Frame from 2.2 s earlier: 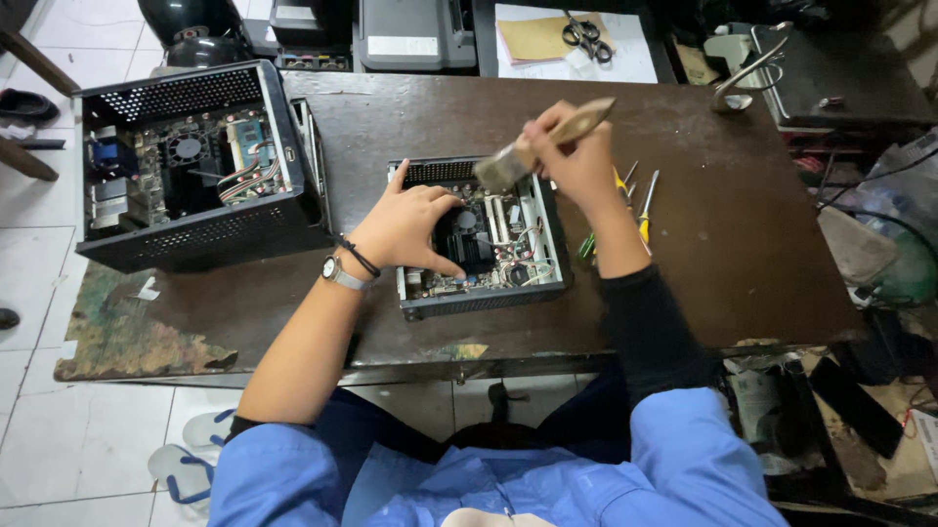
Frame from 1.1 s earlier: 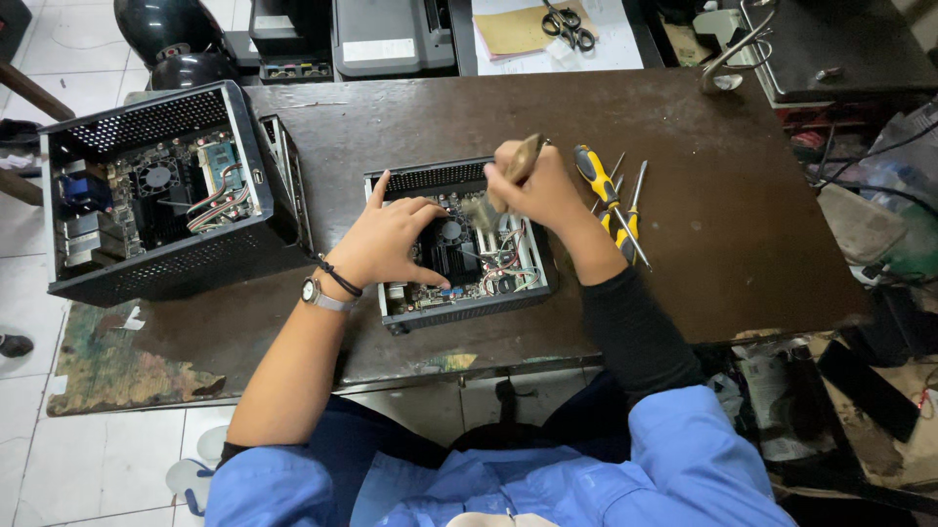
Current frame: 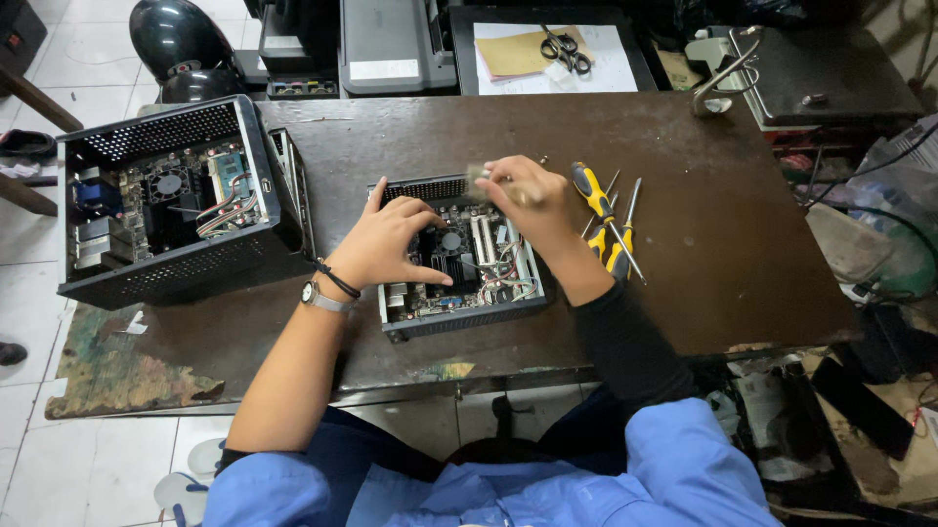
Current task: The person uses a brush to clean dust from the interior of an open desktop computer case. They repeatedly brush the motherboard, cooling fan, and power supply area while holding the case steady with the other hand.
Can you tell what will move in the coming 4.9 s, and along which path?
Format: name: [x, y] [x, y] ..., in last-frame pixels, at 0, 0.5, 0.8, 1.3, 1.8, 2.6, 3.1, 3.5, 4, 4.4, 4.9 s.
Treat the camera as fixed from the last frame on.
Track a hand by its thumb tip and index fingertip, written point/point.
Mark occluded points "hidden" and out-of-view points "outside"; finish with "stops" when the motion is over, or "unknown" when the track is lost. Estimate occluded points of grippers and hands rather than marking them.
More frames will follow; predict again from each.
wooden-handled paintbrush: [506, 186] [483, 214] [479, 224] [487, 207] [490, 202] [498, 196] [497, 199] [495, 199] [495, 198] stops
left hand: [448, 284]/[438, 229] [446, 287]/[427, 224] [444, 291]/[438, 189] [443, 297]/[438, 201] [445, 297]/[439, 179] [449, 297]/[442, 179] [454, 285]/[444, 178] [453, 288]/[446, 180] [453, 288]/[446, 184] [452, 298]/[443, 188] [447, 290]/[429, 220]
right hand: [478, 180]/[490, 184] [459, 212]/[467, 210] [452, 224]/[459, 226] [463, 202]/[465, 201] [469, 196]/[473, 197] [476, 184]/[478, 189] [469, 191]/[477, 203] [468, 190]/[477, 203] [470, 186]/[477, 196] [465, 191]/[470, 188] [462, 202]/[466, 185]

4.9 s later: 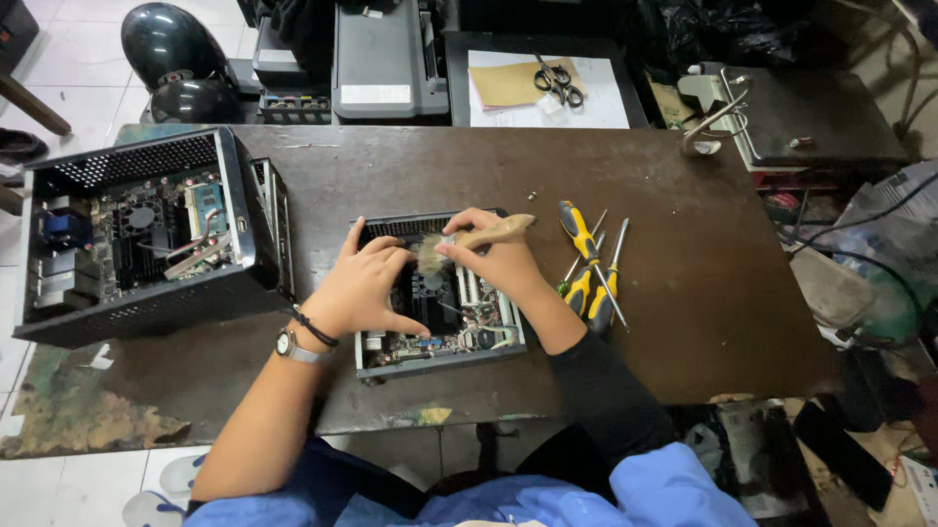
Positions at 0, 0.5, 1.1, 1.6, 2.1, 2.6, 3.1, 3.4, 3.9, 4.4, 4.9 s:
wooden-handled paintbrush: [473, 240] [479, 241] [490, 231] [486, 234] [489, 246] [486, 252] [489, 241] [483, 252] [430, 272] [403, 257] [405, 260]
left hand: [425, 336]/[410, 262] [422, 331]/[412, 261] [421, 328]/[411, 251] [425, 328]/[410, 252] [421, 334]/[413, 261] [426, 335]/[413, 264] [428, 340]/[414, 262] [410, 289]/[398, 211] [335, 204]/[384, 195] [339, 203]/[381, 200] [342, 206]/[385, 204]
right hand: [442, 250]/[447, 233] [446, 235]/[447, 237] [462, 221]/[460, 225] [452, 226]/[449, 227] [453, 240]/[456, 241] [445, 250]/[448, 258] [452, 240]/[459, 241] [449, 252]/[455, 252] [418, 289]/[406, 275] [393, 265]/[386, 254] [393, 279]/[395, 261]

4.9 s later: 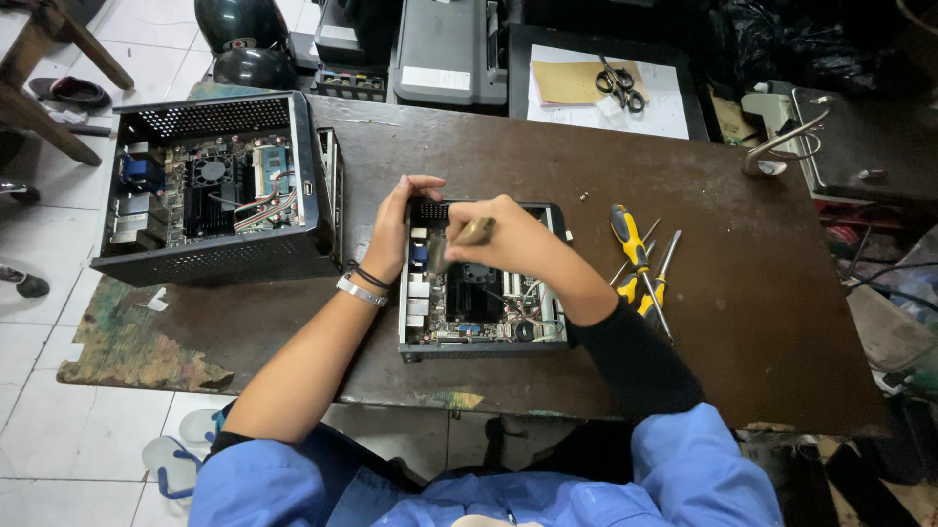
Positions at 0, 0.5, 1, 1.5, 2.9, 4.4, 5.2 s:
wooden-handled paintbrush: [460, 240] [465, 242] [467, 251] [499, 193] [487, 213] [522, 201] [496, 220]
left hand: [403, 179]/[443, 183] [405, 180]/[444, 185] [405, 182]/[443, 187] [456, 218]/[450, 220] [464, 231]/[454, 231] [425, 229]/[436, 181] [432, 217]/[448, 187]
right hand: [446, 258]/[450, 240] [449, 262]/[454, 246] [444, 269]/[454, 260] [498, 215]/[517, 211] [471, 225]/[483, 215] [520, 213]/[523, 213] [473, 211]/[469, 206]

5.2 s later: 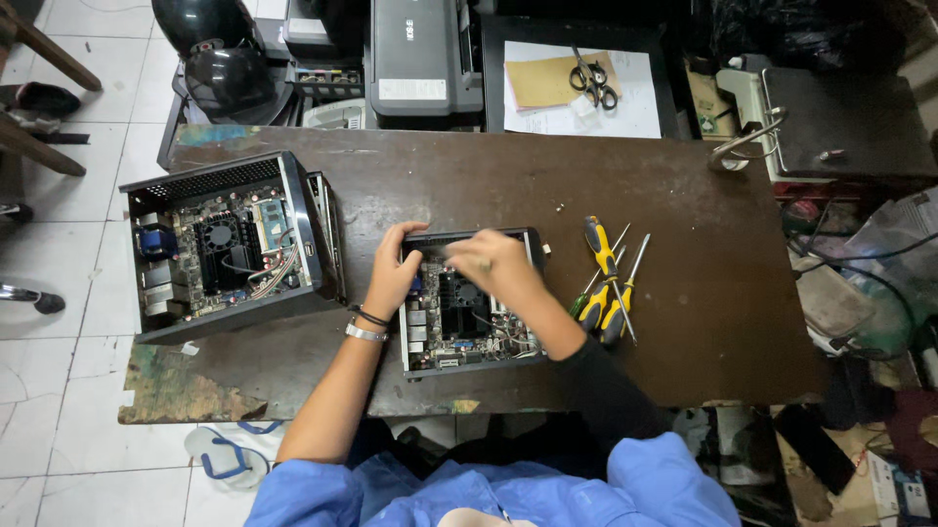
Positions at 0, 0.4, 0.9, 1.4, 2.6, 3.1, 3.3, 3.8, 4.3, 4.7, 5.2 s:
wooden-handled paintbrush: [472, 263] [491, 269] [460, 280] [433, 294] [476, 274] [477, 268] [486, 262] [492, 286] [478, 287] [483, 261] [472, 262]
left hand: [415, 255]/[428, 227] [415, 253]/[425, 223] [416, 253]/[425, 225] [414, 249]/[424, 224] [416, 251]/[424, 225] [415, 251]/[423, 224] [414, 250]/[423, 224] [415, 257]/[422, 234] [417, 268]/[424, 249] [423, 259]/[424, 243] [419, 263]/[425, 240]
right hand: [451, 258]/[447, 252] [484, 264]/[484, 254] [463, 271]/[463, 260] [431, 282]/[429, 272] [465, 269]/[460, 258] [469, 265]/[462, 254] [474, 261]/[467, 250] [481, 279]/[471, 267] [467, 291]/[463, 286] [479, 269]/[472, 255] [458, 264]/[466, 272]

